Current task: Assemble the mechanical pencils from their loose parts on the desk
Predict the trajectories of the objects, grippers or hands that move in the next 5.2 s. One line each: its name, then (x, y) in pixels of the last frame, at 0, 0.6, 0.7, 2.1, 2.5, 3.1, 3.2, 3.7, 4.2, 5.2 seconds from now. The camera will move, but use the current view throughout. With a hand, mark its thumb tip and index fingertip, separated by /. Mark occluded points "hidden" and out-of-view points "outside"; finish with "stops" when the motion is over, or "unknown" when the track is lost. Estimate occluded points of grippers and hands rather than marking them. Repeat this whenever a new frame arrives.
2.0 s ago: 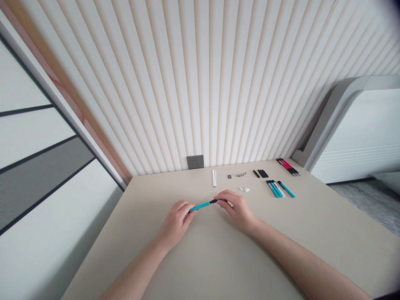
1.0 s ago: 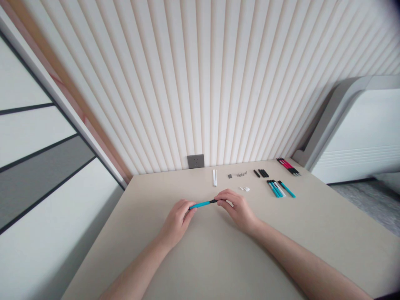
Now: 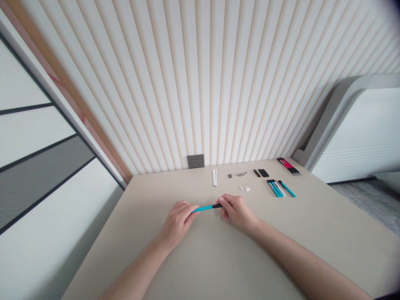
right hand: (220, 198)/(217, 208) (218, 204)/(215, 200) (219, 204)/(216, 199) (218, 211)/(217, 210) (218, 207)/(230, 224) (220, 214)/(229, 223) (221, 215)/(232, 224) (242, 177)/(239, 181) (247, 175)/(243, 174) (217, 208)/(214, 210)

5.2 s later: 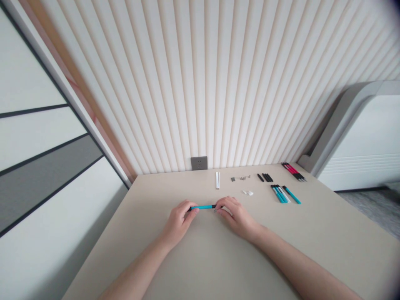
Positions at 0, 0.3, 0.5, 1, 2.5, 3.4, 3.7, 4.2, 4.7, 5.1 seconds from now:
teal mechanical pencil with black grip: (205, 207) (207, 205) (208, 201) (208, 202) (210, 200) (207, 205) (205, 200) stops
left hand: (198, 209)/(199, 211) (196, 210)/(196, 203) (192, 205)/(192, 202) (193, 207)/(195, 201) (196, 210)/(195, 196) (195, 209)/(197, 204) stops
right hand: (220, 211)/(216, 213) (222, 204)/(221, 206) (224, 200)/(223, 202) (223, 201)/(223, 204) (224, 200)/(224, 203) (221, 204)/(221, 206) (231, 192)/(230, 195) (227, 195)/(226, 197) (227, 195)/(226, 202) (228, 196)/(226, 203)

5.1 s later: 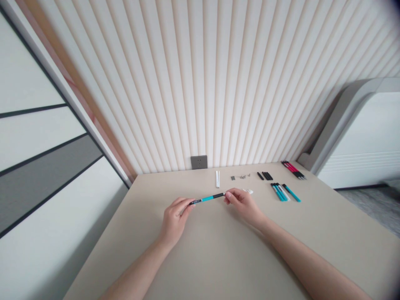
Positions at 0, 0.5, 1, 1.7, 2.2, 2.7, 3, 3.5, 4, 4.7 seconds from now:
left hand: (193, 205)/(196, 202) (194, 206)/(197, 204) (194, 206)/(197, 202) (193, 205)/(196, 202) (196, 208)/(196, 207) (193, 207)/(195, 213) (193, 207)/(195, 210) (193, 207)/(196, 204) (192, 203)/(195, 212) (192, 206)/(194, 202)

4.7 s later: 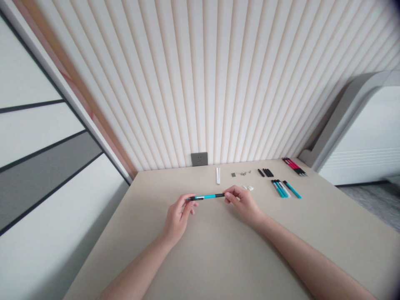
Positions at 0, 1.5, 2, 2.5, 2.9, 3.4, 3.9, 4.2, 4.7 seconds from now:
teal mechanical pencil with black grip: (208, 197) (204, 213) (206, 217) (206, 218) (216, 196) (286, 163) stops
left hand: (192, 202)/(195, 198) (199, 206)/(195, 188) (208, 213)/(201, 193) (210, 215)/(205, 194) (203, 210)/(195, 187) (208, 217)/(212, 220) unknown
right hand: (227, 193)/(225, 198) (209, 225)/(211, 236) (208, 225)/(207, 240) (207, 225)/(206, 240) (218, 202)/(216, 210) (289, 168)/(289, 171) (289, 170)/(290, 173) (293, 171)/(292, 174) (293, 169)/(294, 171)

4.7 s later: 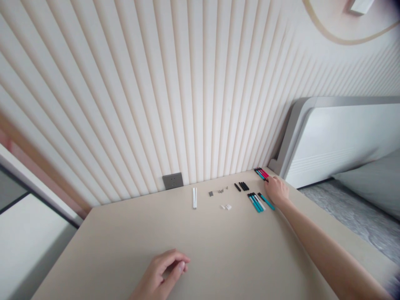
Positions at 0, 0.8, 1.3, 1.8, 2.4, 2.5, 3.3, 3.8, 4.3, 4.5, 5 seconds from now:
black pencil grip section: (238, 187) (238, 187) (238, 187) (238, 187) (237, 186) (236, 187) (170, 240) (175, 247) (176, 249) (175, 248) (181, 246)
left hand: (186, 263)/(190, 268) (185, 266)/(189, 268) (185, 265)/(190, 267) (185, 264)/(190, 267) (187, 265)/(192, 267) (187, 265)/(192, 268) (170, 242)/(176, 238) (176, 246)/(180, 243) (177, 249)/(179, 251) (175, 245)/(180, 246) (182, 253)/(185, 253)
right hand: (266, 181)/(267, 182) (261, 178)/(261, 172) (263, 179)/(262, 172) (260, 179)/(259, 172) (238, 187)/(240, 189) (238, 187)/(239, 188) (187, 232)/(185, 229) (212, 203)/(211, 201) (211, 210)/(211, 214) (209, 216)/(205, 217) (195, 241)/(188, 237)

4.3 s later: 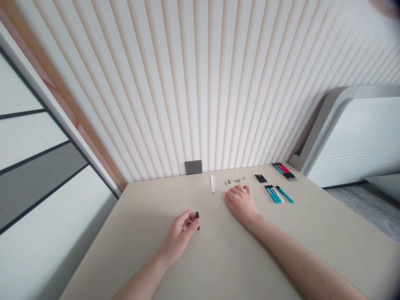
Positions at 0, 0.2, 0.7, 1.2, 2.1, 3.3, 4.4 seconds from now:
black pencil grip section: (198, 221) (197, 220) (203, 219) (204, 224) (202, 223) (202, 224) (206, 227)
thin white inner tube: (214, 184) (214, 184) (214, 184) (214, 184) (214, 184) (221, 206) (217, 208)
left hand: (200, 220)/(201, 223) (199, 217)/(201, 219) (205, 223)/(206, 225) (206, 227)/(206, 228) (204, 223)/(207, 222) (204, 223)/(207, 221) (208, 229)/(210, 230)
right hand: (228, 195)/(227, 199) (226, 199)/(223, 200) (216, 216)/(210, 212) (216, 223)/(206, 218) (215, 200)/(213, 194) (227, 206)/(220, 203) (222, 203)/(221, 206)

